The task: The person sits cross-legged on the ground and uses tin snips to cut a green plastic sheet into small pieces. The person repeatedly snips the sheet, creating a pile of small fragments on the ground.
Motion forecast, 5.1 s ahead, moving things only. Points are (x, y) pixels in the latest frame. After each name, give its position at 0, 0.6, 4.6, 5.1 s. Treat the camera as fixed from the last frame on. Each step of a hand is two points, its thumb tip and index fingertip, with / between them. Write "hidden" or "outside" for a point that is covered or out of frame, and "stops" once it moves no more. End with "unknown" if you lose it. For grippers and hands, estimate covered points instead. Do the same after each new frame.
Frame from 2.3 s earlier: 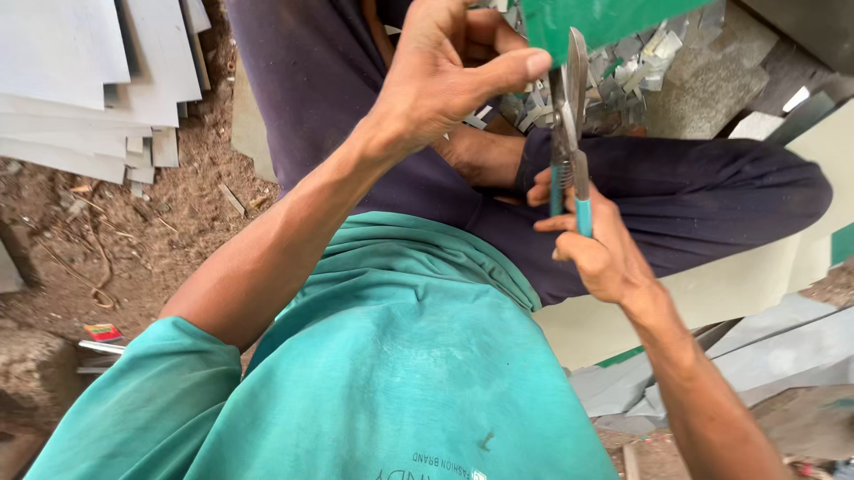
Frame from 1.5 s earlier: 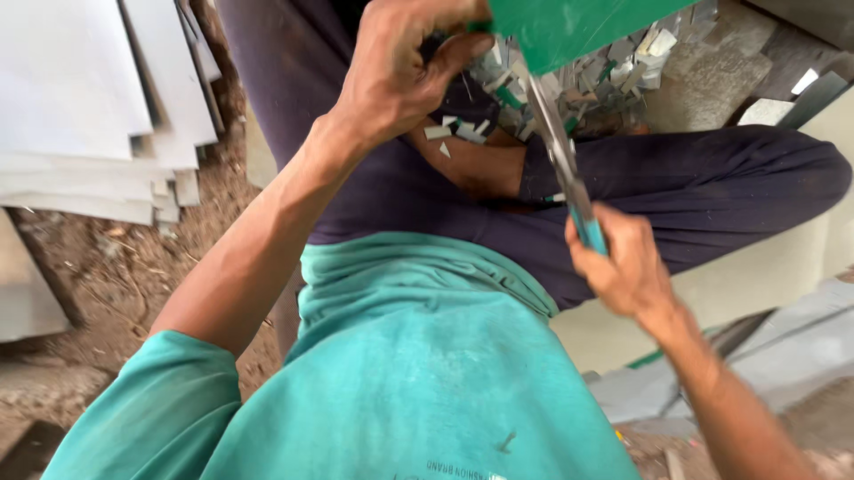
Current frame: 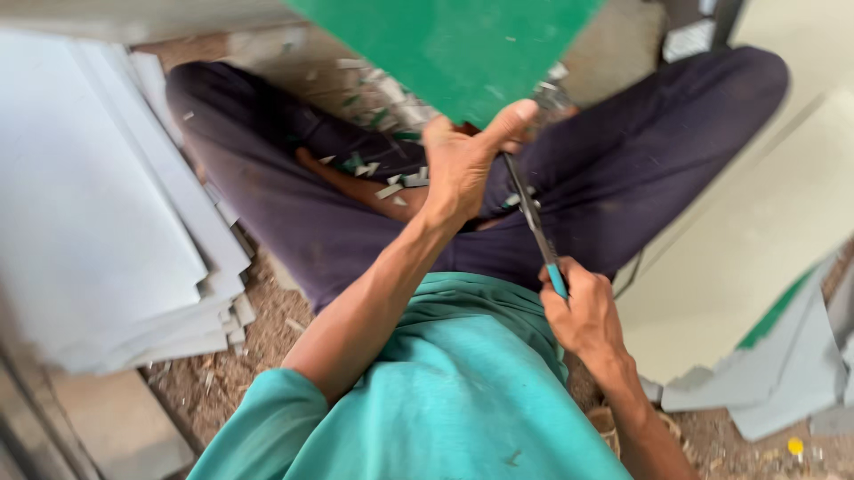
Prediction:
tin snips with teal handles: (532, 220) (539, 203) (510, 208) (541, 195)
green sheet: (447, 47) (426, 40) hidden hidden
left hand: (521, 110)/(511, 109) (463, 154)/(451, 135) unknown
right hand: (551, 282)/(548, 273) (548, 271)/(542, 269) (538, 263)/(547, 253) (555, 253)/(556, 246)

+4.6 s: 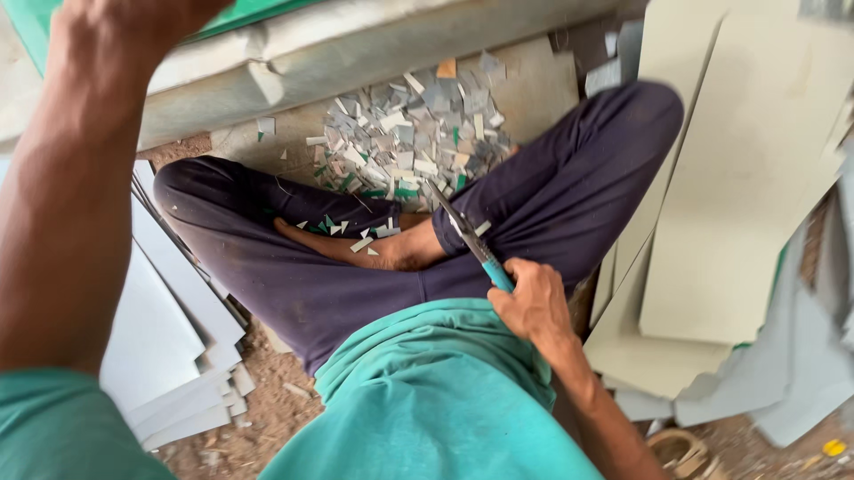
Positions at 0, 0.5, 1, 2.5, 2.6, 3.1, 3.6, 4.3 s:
tin snips with teal handles: (468, 236) (495, 223) (467, 218) (499, 209) (490, 206) (437, 165) (435, 169) (483, 182)
green sheet: (254, 11) (254, 11) hidden (328, 80) (355, 90) (432, 53) (428, 59) (317, 139)
right hand: (497, 285)/(507, 276) (512, 275)/(514, 269) (503, 272)/(502, 266) (519, 261)/(513, 262) (516, 277)/(509, 279) (471, 232)/(454, 220) (470, 217)/(464, 215) (473, 266)/(464, 248)

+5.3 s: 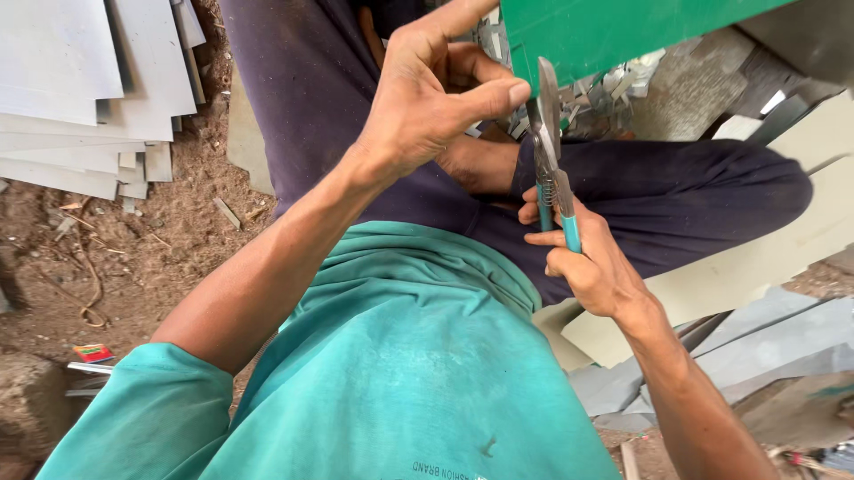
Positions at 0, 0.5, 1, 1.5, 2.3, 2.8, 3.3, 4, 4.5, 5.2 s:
tin snips with teal handles: (551, 156) (541, 150) (593, 223) (571, 213) (577, 207) (564, 233) (580, 239) (523, 136) (550, 176) (574, 178)
green sheet: (621, 29) (627, 8) outside outside outside (555, 2) (795, 36) (726, 15) (564, 38) (507, 24)
left hand: (521, 95)/outside (497, 94)/outside (532, 84)/(530, 52) (663, 129)/(654, 133) (649, 85)/(631, 87) (565, 142)/(567, 109) outside (526, 26)/(524, 37) (553, 3)/(523, 72) (610, 96)/(613, 97)
right hand: (556, 262)/(529, 199) (546, 226)/(541, 221) (553, 287)/(546, 271) (509, 276)/(510, 223) (571, 270)/(572, 267) (532, 294)/(520, 291) (531, 295)/(519, 281) (494, 228)/(480, 206) (524, 263)/(506, 227) (523, 259)/(511, 221)

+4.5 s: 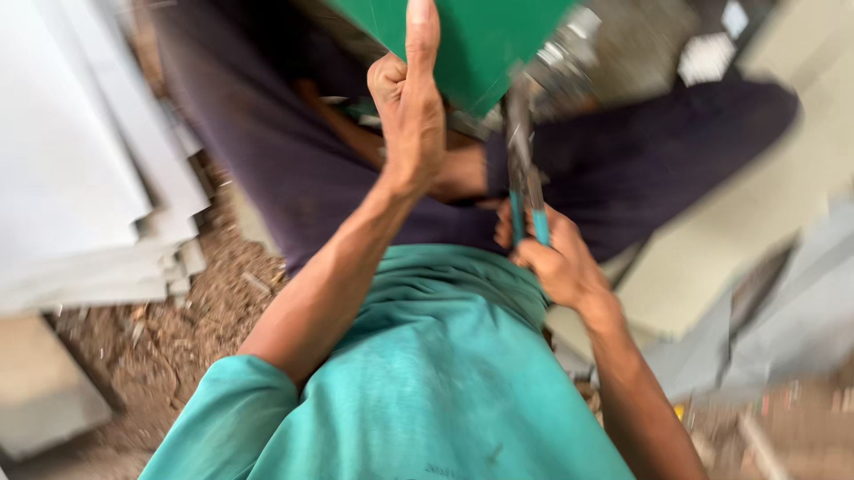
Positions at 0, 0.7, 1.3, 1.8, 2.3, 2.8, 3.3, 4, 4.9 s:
tin snips with teal handles: (522, 160) (550, 153) (544, 177) (556, 153) (565, 153) (494, 166) (451, 119) (547, 186) (501, 197)
green sheet: (467, 40) (414, 47) (407, 20) (469, 40) (460, 57) (391, 28) outside (567, 31) (619, 3)
left hand: (441, 16)/(446, 80) (536, 73)/(549, 69) (530, 62)/(517, 63) (564, 73)/(572, 71) (577, 79)/(586, 80) (343, 72)/(331, 81) (357, 90)/(313, 21) (389, 7)/(394, 19) (551, 52)/(549, 30)
right hand: (517, 249)/(496, 219) (518, 246)/(502, 212) (538, 252)/(534, 249) (502, 237)/(492, 203) (517, 231)/(504, 214) (519, 255)/(496, 216) (493, 202)/(479, 186) (554, 270)/(534, 240) (507, 264)/(504, 261)

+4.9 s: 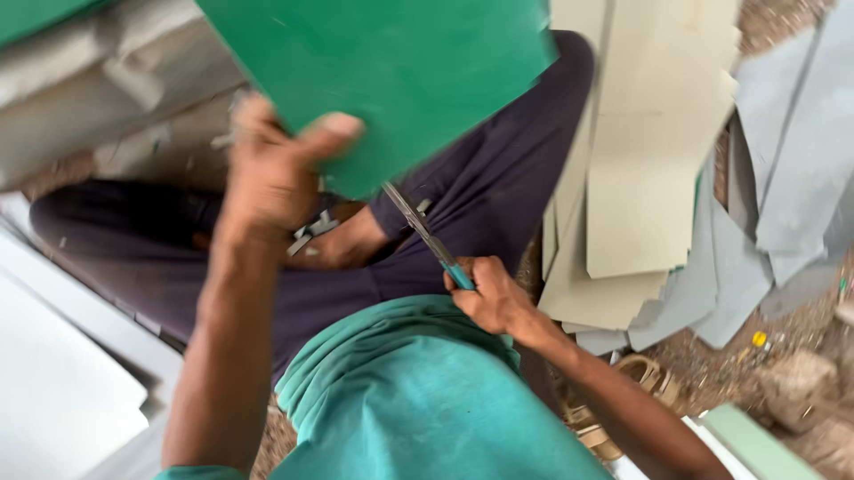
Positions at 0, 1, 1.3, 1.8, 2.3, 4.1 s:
tin snips with teal handles: (428, 237) (446, 205) (432, 195) (428, 176) (384, 197) (470, 155)
green sheet: (47, 16) (47, 16) (47, 16) outside outside (232, 15)
left hand: (353, 129)/(354, 111) outside outside unknown
right hand: (460, 292)/(458, 290) (464, 271)/(460, 273) (455, 260)/(450, 258) (464, 242)/(453, 239) (428, 254)/(419, 252) (482, 212)/(477, 213)

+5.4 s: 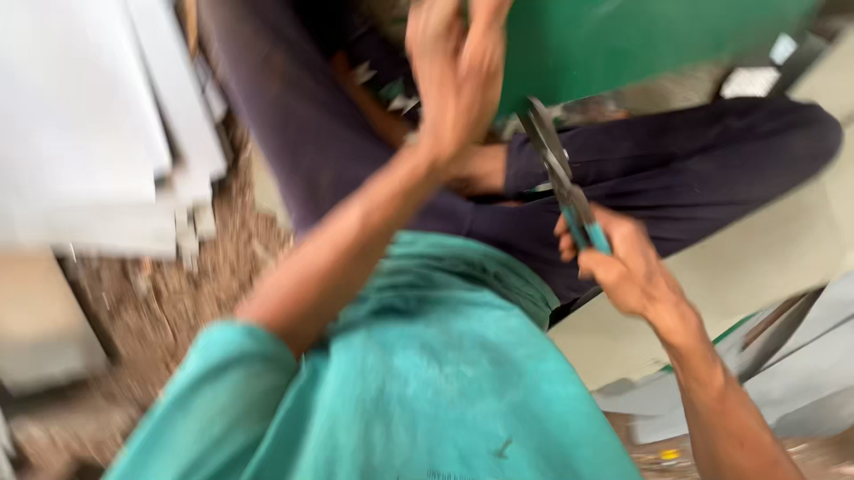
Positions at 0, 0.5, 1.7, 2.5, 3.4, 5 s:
tin snips with teal handles: (560, 176) (604, 184) (527, 145) (606, 190) (579, 197) (564, 172)
green sheet: (640, 47) (487, 18) (554, 19) outside outside outside
left hand: outside/(535, 13) (660, 76)/(671, 68) (469, 100)/(444, 8) (667, 91)/(659, 97) (615, 106)/(597, 101) outside
right hand: (579, 257)/(561, 236) (553, 265)/(543, 241) (542, 232)/(529, 216) (547, 266)/(542, 214) (577, 275)/(576, 266) (530, 255)/(517, 245)

